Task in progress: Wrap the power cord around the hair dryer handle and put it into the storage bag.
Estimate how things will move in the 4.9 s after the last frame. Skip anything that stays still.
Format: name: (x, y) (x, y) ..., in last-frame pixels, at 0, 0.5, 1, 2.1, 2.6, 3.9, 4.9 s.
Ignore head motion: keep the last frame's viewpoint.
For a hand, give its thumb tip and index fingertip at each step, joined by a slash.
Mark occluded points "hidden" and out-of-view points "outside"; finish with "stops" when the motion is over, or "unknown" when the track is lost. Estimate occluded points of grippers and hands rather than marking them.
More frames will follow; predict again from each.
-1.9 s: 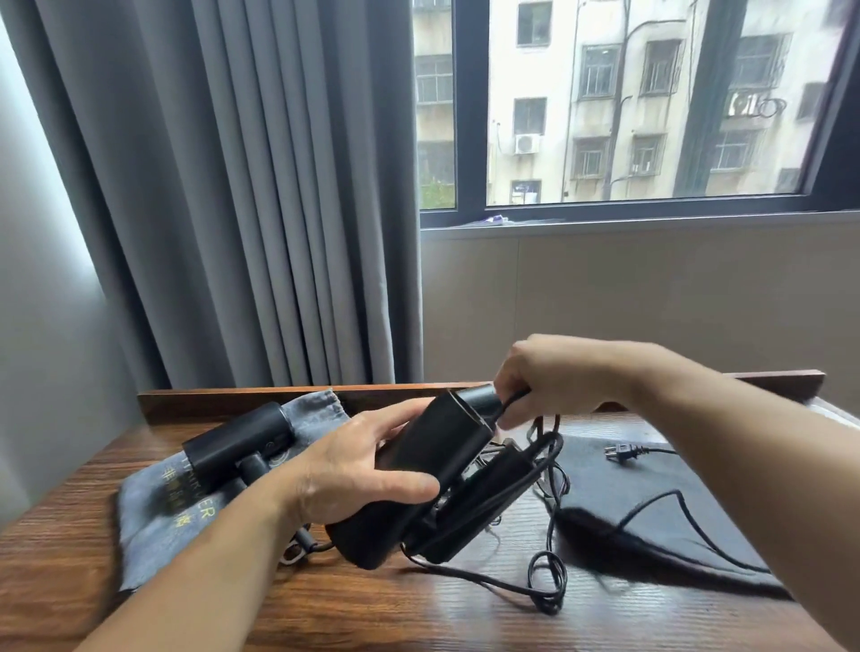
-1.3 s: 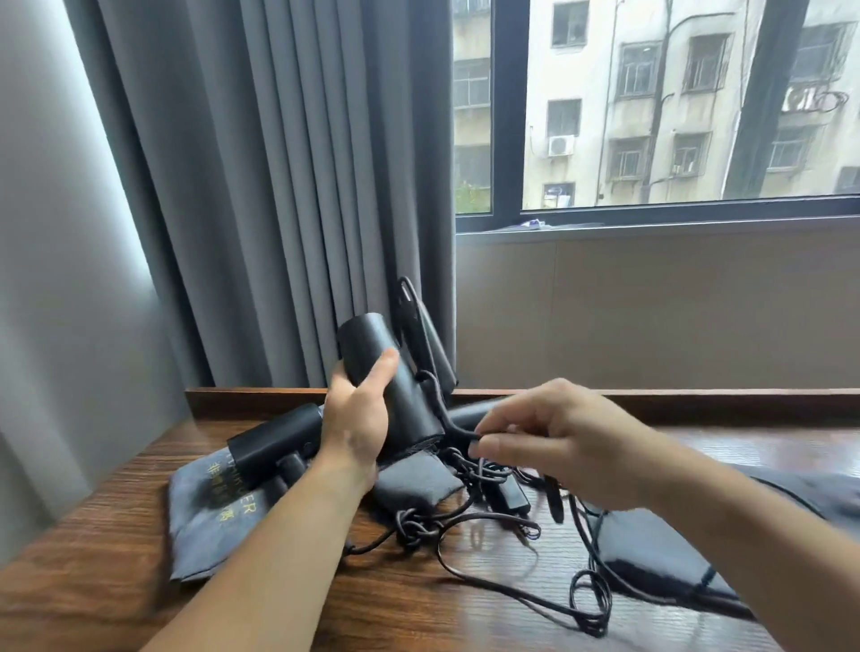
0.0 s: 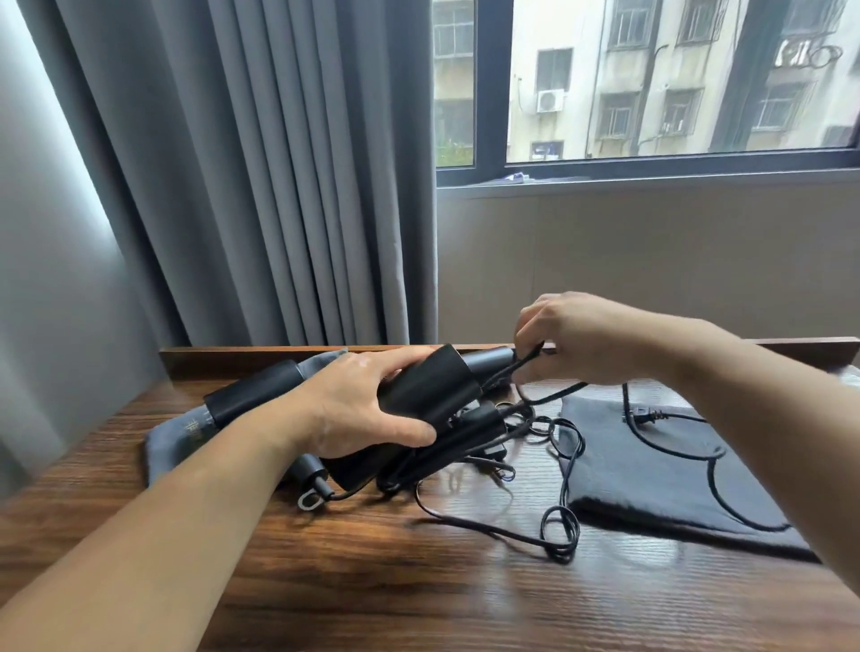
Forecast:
black folding hair dryer with cord: (410, 417) (369, 340) (436, 432) (420, 376) (423, 439) (426, 406) (450, 449)
left hand: (432, 433)/(452, 357) (374, 308)/(360, 308) (453, 422)/(472, 376) (410, 340)/(438, 346) (444, 460)/(468, 378) (453, 393)/(442, 344) (471, 429)/(495, 390)
right hand: (507, 379)/(530, 372) (459, 444)/(451, 463) (524, 425)/(541, 420) (474, 458)/(499, 485) (532, 358)/(576, 360) (518, 331)/(563, 337) (532, 388)/(576, 391)

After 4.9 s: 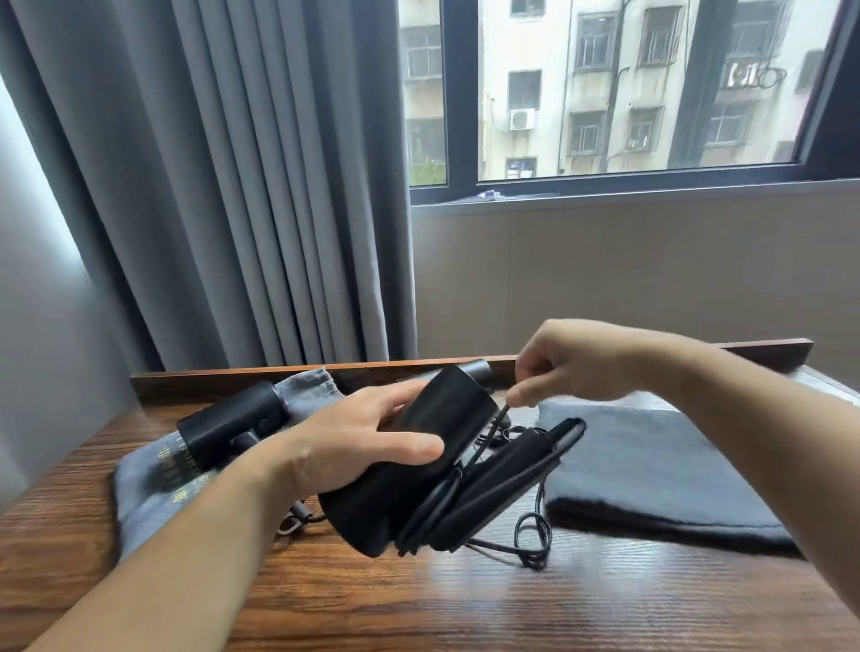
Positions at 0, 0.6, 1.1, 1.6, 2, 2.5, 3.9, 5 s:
black folding hair dryer with cord: (423, 464) (386, 364) (422, 393) (473, 414) (597, 434) (820, 453) (745, 493) (744, 533)
dark gray drawstring storage bag: (658, 473) (658, 473) (658, 473) (658, 473) (658, 473) (708, 456) (496, 451) (515, 456)
left hand: (442, 443)/(466, 403) (378, 324)/(374, 325) (411, 352)/(436, 359) (467, 393)/(465, 363) (599, 417)/(573, 395) (682, 510)/(681, 490) (459, 395)/(465, 403) (525, 437)/(528, 451)
right hand: (503, 399)/(543, 401) (456, 410)/(415, 380) (483, 473)/(477, 429) (539, 456)/(526, 415) (588, 471)/(648, 378) (816, 467)/(838, 403) (781, 512)/(724, 439) (795, 562)/(688, 452)

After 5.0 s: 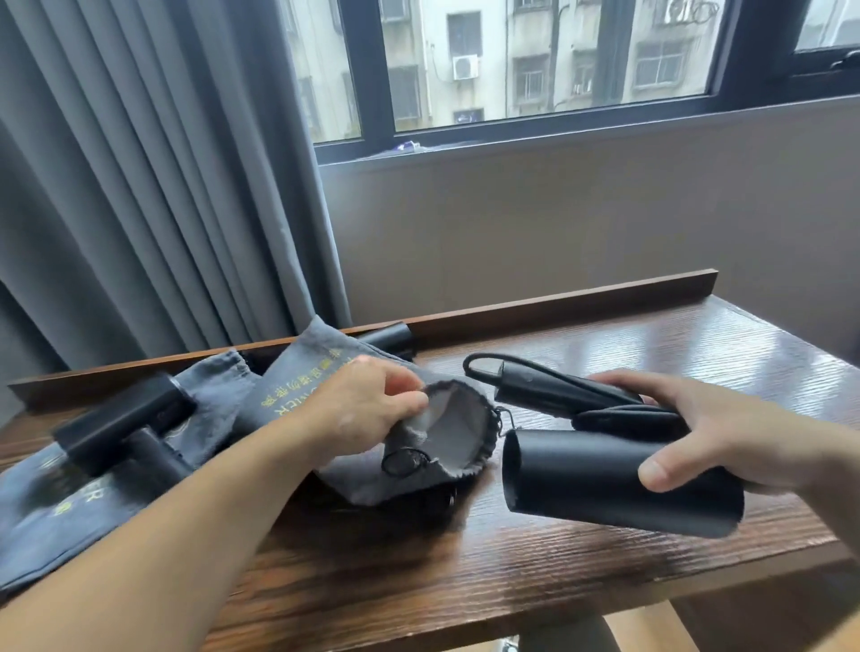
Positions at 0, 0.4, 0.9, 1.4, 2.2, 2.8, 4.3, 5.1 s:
black folding hair dryer with cord: (615, 464) (588, 473) (504, 462) (521, 452) (539, 429) (518, 410) hidden hidden
dark gray drawstring storage bag: (352, 423) (333, 404) (329, 412) (339, 417) (488, 363) (482, 355) (484, 365) (482, 358)
left hand: (423, 397)/(422, 411) (416, 409)/(452, 373) (449, 457)/(471, 352) (495, 441)/(531, 350) (518, 458)/(538, 378) (498, 425)/(497, 394) (372, 445)/(355, 449) (487, 411)/(479, 437)
right hand: (652, 486)/(573, 392) (617, 488)/(546, 414) (477, 466)/(481, 403) (484, 515)/(512, 346) (562, 439)/(546, 396) (529, 425)/(547, 405) (685, 424)/(677, 426) (542, 415)/(552, 435)

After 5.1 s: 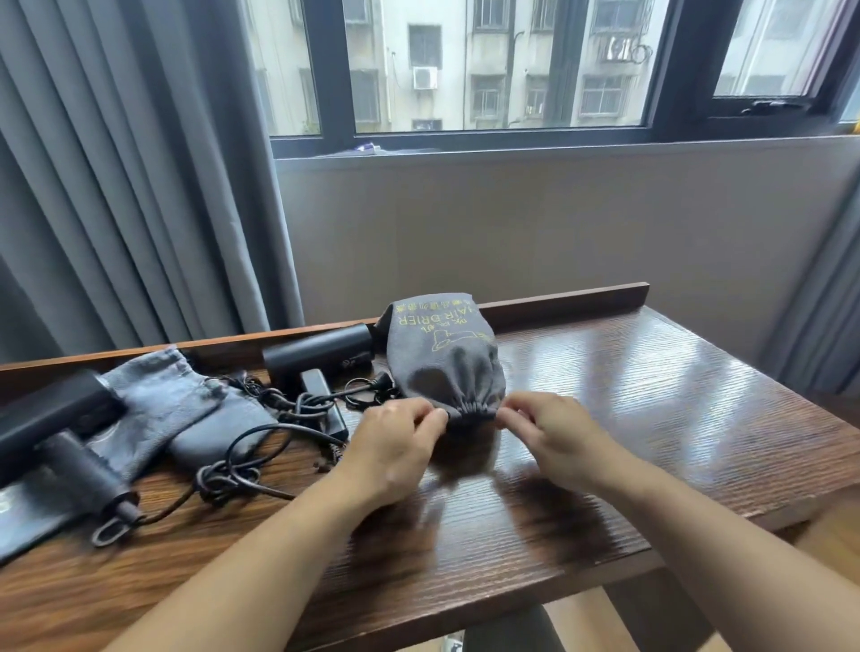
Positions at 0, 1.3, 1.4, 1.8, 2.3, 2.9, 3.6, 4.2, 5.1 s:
dark gray drawstring storage bag: (441, 356) (458, 371) (459, 372) (460, 378) (460, 388) (457, 393) (456, 392) (461, 394) (465, 413)
left hand: (444, 409)/(435, 435) (476, 424)/(489, 406) (488, 436)/(498, 416) (470, 434)/(477, 424) (435, 381)/(414, 433) (371, 408)/(343, 447) (451, 445)/(453, 471) (453, 459)/(475, 440) (405, 440)/(394, 469)
right hand: (495, 413)/(505, 432) (458, 450)/(485, 438) (458, 450)/(500, 442) (474, 430)/(469, 440) (530, 392)/(535, 427) (557, 415)/(586, 452) (452, 406)/(490, 409) (438, 454)/(499, 456) (508, 468)/(525, 484)

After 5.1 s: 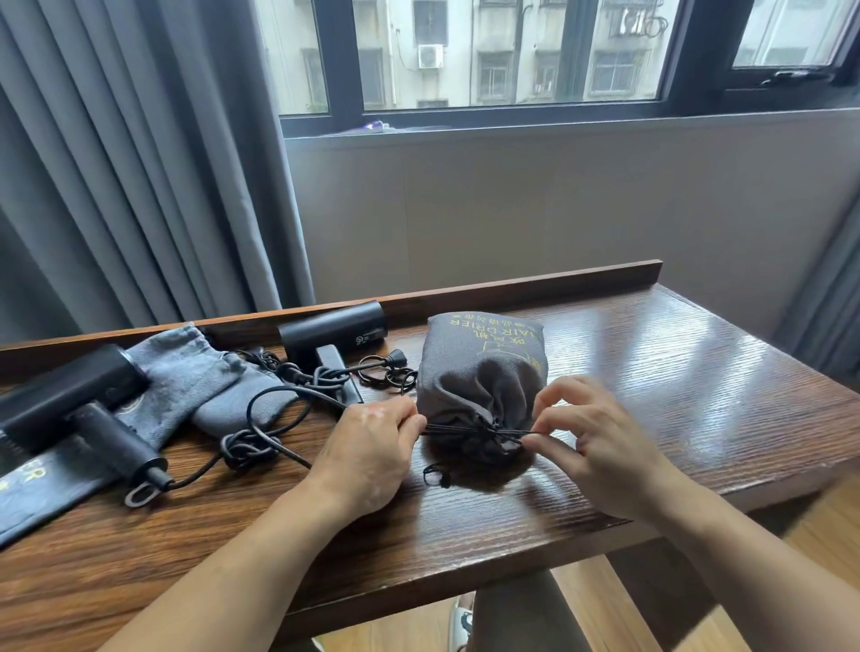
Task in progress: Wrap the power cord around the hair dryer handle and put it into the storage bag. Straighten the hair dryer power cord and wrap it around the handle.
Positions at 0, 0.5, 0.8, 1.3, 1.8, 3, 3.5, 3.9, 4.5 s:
dark gray drawstring storage bag: (481, 379) (481, 384) (536, 386) (642, 330) (645, 311) stops
black hair dryer with hanging loop: (70, 401) (70, 401) (70, 401) (70, 401) (70, 401) (66, 412) (83, 433) (93, 425) (93, 425)
knotted black power cord: (249, 445) (249, 445) (249, 445) (249, 445) (249, 445) (278, 340) (352, 429) (348, 379) (327, 366)
left hand: (421, 410)/(410, 437) (465, 351)/(444, 336) (552, 363)/(535, 334) (684, 330)/(646, 304) (520, 390)/(515, 381) (235, 409)/(227, 393) (297, 438)/(314, 412) (383, 379)/(351, 353) (355, 337)/(321, 343)
right hand: (522, 436)/(538, 452) (506, 375)/(515, 335) (557, 391)/(566, 339) (706, 339)/(690, 305) (546, 385)/(540, 375) (334, 297)/(330, 287) (391, 400)/(385, 375) (396, 380)/(373, 334) (377, 340)/(381, 323)

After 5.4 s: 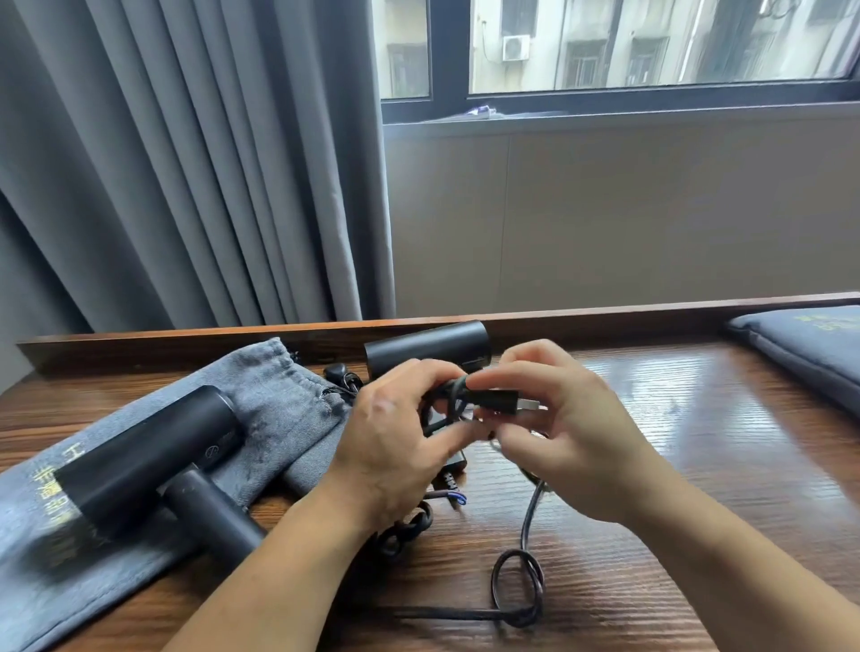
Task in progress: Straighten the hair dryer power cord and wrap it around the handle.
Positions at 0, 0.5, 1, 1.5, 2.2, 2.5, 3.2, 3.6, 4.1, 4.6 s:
knotted black power cord: (437, 450) (414, 467) (425, 473) (414, 458) (444, 469) (442, 458) (429, 469) (444, 432) (447, 437) (451, 460)
left hand: (492, 419)/(474, 381) (421, 408)/(448, 373) (453, 410)/(463, 367) (431, 383)/(425, 356) (438, 372)/(455, 367) (363, 346)/(382, 340) (398, 333)/(431, 325) (431, 372)/(433, 372) (431, 380)/(433, 347) (456, 402)/(464, 359)
right hand: (494, 423)/(466, 396) (511, 392)/(504, 380) (471, 407)/(482, 390) (497, 414)/(485, 438) (468, 438)/(500, 404) (499, 426)/(527, 398) (402, 393)/(413, 391) (480, 310)/(476, 297) (539, 355)/(543, 338) (464, 397)/(471, 384)

